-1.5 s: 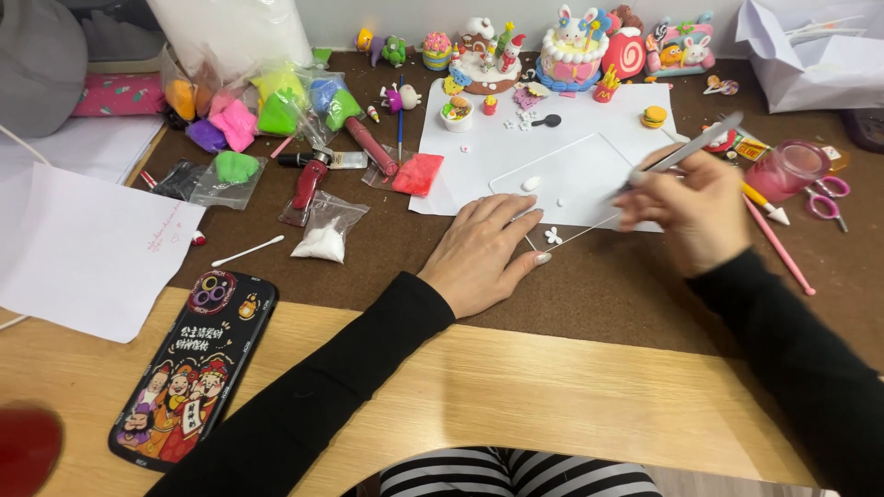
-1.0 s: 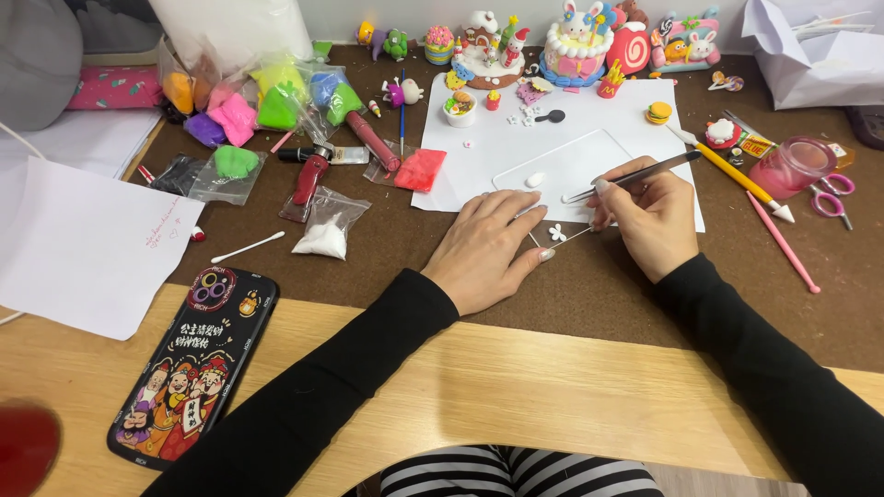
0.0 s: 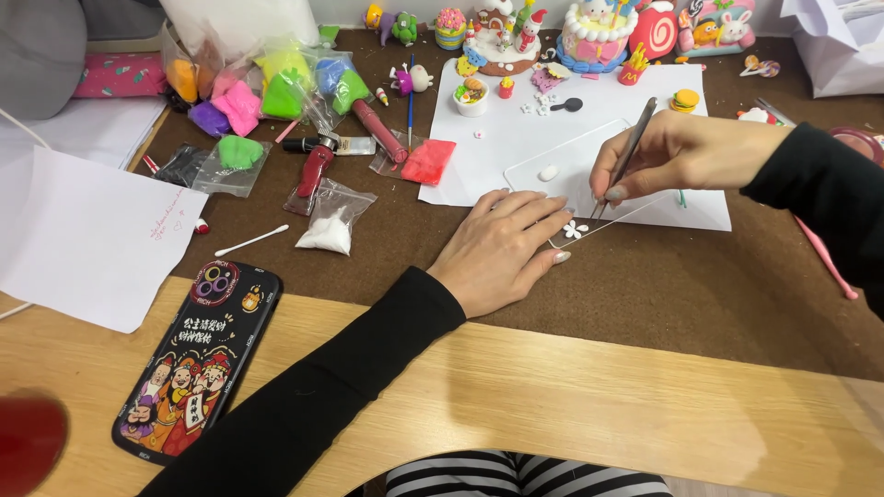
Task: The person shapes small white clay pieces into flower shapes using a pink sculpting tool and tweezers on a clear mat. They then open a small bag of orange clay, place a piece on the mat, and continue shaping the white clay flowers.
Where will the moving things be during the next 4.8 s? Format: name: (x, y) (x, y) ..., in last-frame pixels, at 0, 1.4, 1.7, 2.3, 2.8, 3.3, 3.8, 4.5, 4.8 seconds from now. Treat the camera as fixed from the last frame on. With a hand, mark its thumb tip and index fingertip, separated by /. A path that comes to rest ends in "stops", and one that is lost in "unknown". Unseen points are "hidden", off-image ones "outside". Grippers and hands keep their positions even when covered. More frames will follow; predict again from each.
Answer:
metal tweezers: (624, 157) (668, 142) (652, 177) (665, 181) (643, 177) (637, 177) (636, 175) (672, 199) (659, 215)
right hand: (613, 195)/(602, 207) (629, 149)/(631, 169) (610, 178)/(616, 201) (631, 202)/(629, 202) (621, 206)/(609, 207) (614, 207)/(601, 212) (612, 208)/(604, 214) (640, 192)/(654, 208) (631, 206)/(640, 222)

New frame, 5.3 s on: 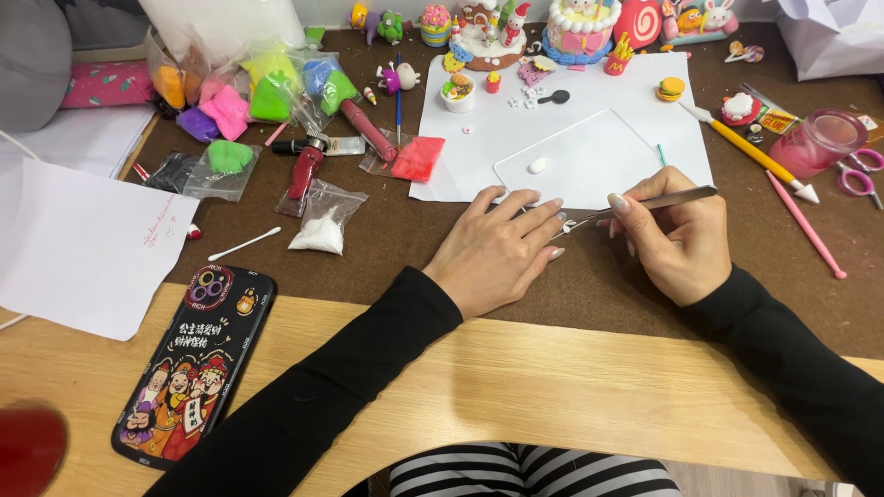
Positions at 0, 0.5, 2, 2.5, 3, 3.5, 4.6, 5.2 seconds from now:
metal tweezers: (644, 204) (641, 205) (662, 192) (671, 191) (635, 193) (627, 198) (638, 194) (633, 203)
white clay flower: (568, 225) (568, 225) (572, 236) (585, 218) (614, 199) (610, 199) (613, 201) (601, 207)
left hand: (558, 248)/(562, 218) (558, 249)/(562, 219) (560, 241)/(569, 220) (569, 219)/(573, 210) (603, 199)/(598, 184) (583, 189)/(590, 207) (581, 193)/(588, 212) (584, 188)/(584, 202)
right hand: (614, 196)/(624, 213) (607, 199)/(618, 221) (641, 195)/(625, 177) (642, 194)/(629, 174) (615, 189)/(597, 211) (608, 185)/(588, 214) (619, 187)/(604, 212) (601, 206)/(592, 213)

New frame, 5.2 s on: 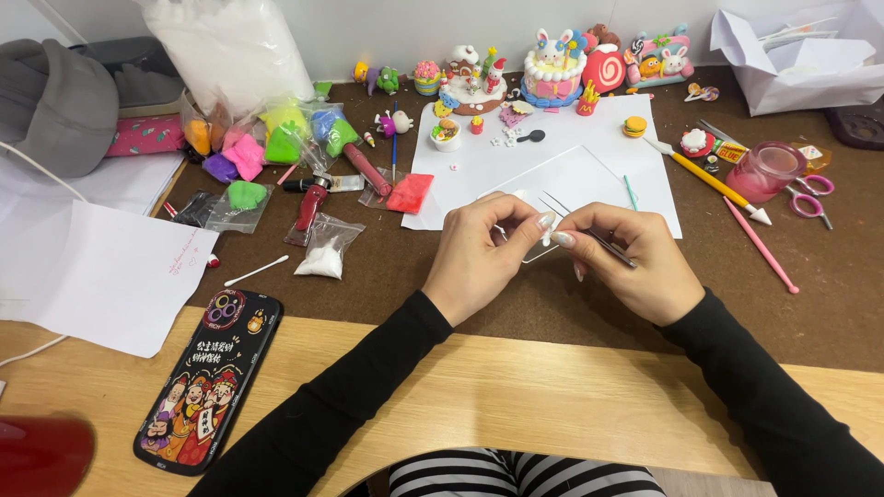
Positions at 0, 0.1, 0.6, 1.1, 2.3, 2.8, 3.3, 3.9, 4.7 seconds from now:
metal tweezers: (588, 229) (590, 229) (602, 221) (590, 228) (589, 232) (593, 231) (595, 228) (597, 228) (604, 221)
right hand: (561, 232)/(555, 239) (563, 232)/(556, 239) (577, 218)/(568, 231) (567, 231)/(560, 243) (562, 238)/(553, 242) (568, 233)/(557, 241) (568, 245)/(562, 236) (571, 240)/(564, 237) (573, 239)/(571, 221)

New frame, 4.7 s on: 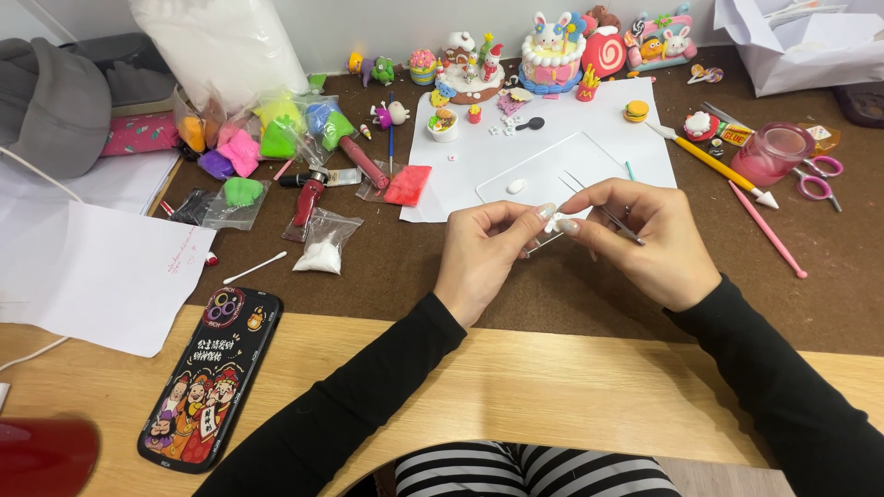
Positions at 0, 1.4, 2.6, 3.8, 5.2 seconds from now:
metal tweezers: (602, 208) (598, 219) (600, 222) (591, 229) (601, 195)
white clay flower: (555, 222) (552, 213) (554, 217) (552, 221) (557, 199)
left hand: (545, 213)/(550, 220) (543, 200)/(549, 204) (552, 204)/(555, 192) (545, 210)/(546, 211) (514, 184)/(519, 173)
right hand: (571, 228)/(568, 210) (568, 222)/(560, 226) (568, 230)/(558, 232) (558, 235)/(552, 233) (572, 195)/(569, 202)

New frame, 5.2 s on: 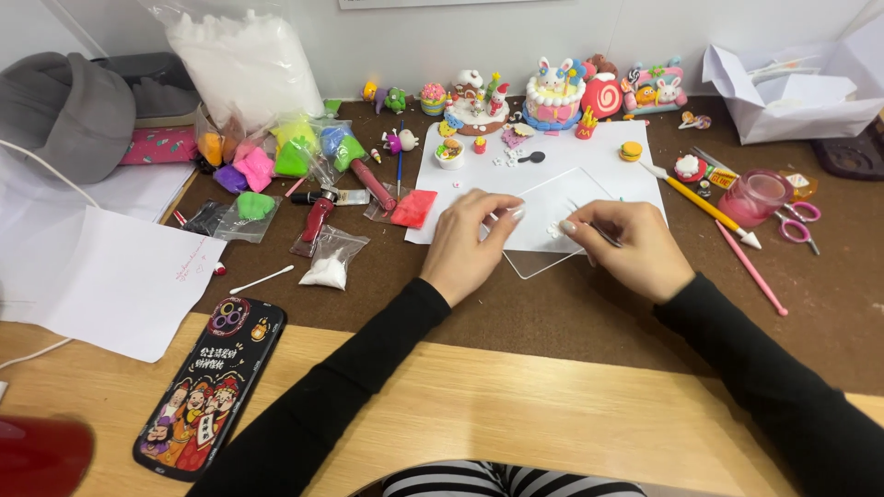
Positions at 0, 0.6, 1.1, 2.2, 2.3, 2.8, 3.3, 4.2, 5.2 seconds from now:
metal tweezers: (597, 228) (582, 201) (565, 226) (565, 231) (564, 232) (565, 231) (563, 233) (569, 235) (579, 230)
left hand: (515, 214)/(520, 204) (530, 243)/(537, 204) (533, 244)/(536, 215) (535, 252)/(536, 216) (533, 252)/(536, 215) (536, 252)/(536, 217) (538, 252)/(538, 217) (538, 253)/(538, 220) (540, 253)/(538, 210)
right hand: (569, 226)/(566, 233) (571, 233)/(570, 214) (538, 267)/(554, 243) (532, 271)/(557, 246) (531, 271)/(556, 245) (531, 269)/(557, 243) (526, 273)/(553, 249) (531, 272)/(558, 250) (539, 278)/(572, 234)

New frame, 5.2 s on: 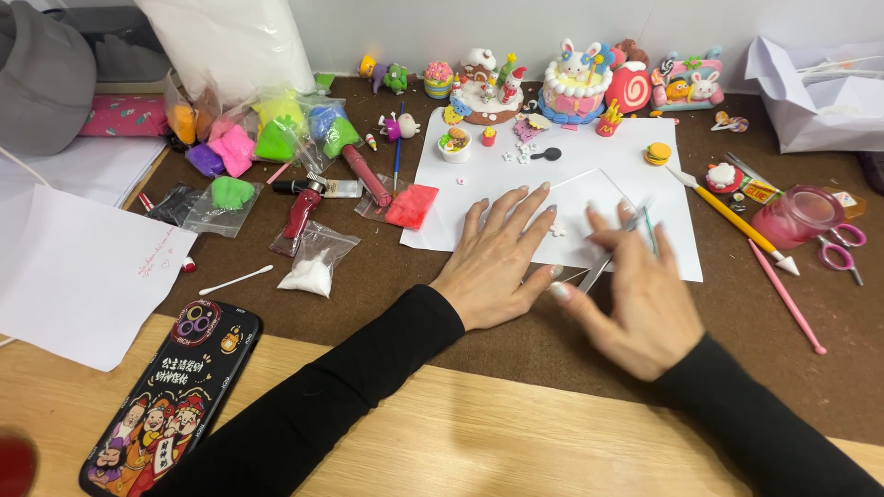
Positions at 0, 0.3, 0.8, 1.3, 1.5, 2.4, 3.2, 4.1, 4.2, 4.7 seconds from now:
metal tweezers: (608, 254) (771, 280) outside outside stops
pink sculpting tool: (785, 294) (785, 294) (785, 294) (775, 292) (789, 291) (675, 193) (677, 214) (644, 225) (655, 208) (657, 232)
left hand: (553, 269)/(554, 218) (554, 269)/(568, 229) (529, 239)/(530, 192) (501, 230)/(524, 217) (513, 224)/(508, 232) (550, 254)/(563, 213) (527, 236)/(541, 201) (542, 247)/(552, 217) (541, 250)/(547, 224) (538, 263)/(545, 223)
right hand: (551, 298)/(592, 250) (730, 282)/(723, 281) (883, 354)/(880, 328) (799, 317)/(801, 334) (808, 324)/(814, 323) (660, 194)/(641, 178) (665, 205)/(657, 195) (619, 223)/(612, 222) (637, 211)/(647, 179) (630, 225)/(618, 249)

